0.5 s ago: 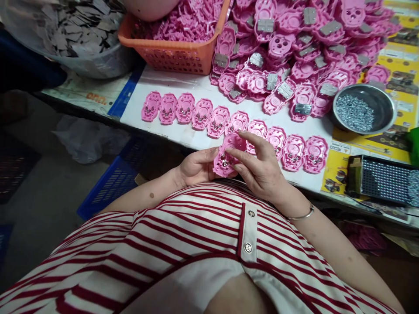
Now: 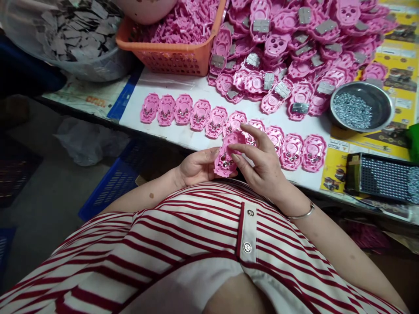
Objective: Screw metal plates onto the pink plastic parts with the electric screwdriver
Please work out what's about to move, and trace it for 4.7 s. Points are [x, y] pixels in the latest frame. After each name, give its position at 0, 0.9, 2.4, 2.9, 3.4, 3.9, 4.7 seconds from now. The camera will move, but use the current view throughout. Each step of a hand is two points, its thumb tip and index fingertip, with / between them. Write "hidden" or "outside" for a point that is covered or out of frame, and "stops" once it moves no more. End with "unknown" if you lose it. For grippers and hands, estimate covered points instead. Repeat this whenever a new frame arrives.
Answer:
right hand: [234, 159]/[229, 146] [228, 161]/[228, 154] [226, 160]/[226, 151] [227, 158]/[228, 154] [227, 157]/[228, 154] stops

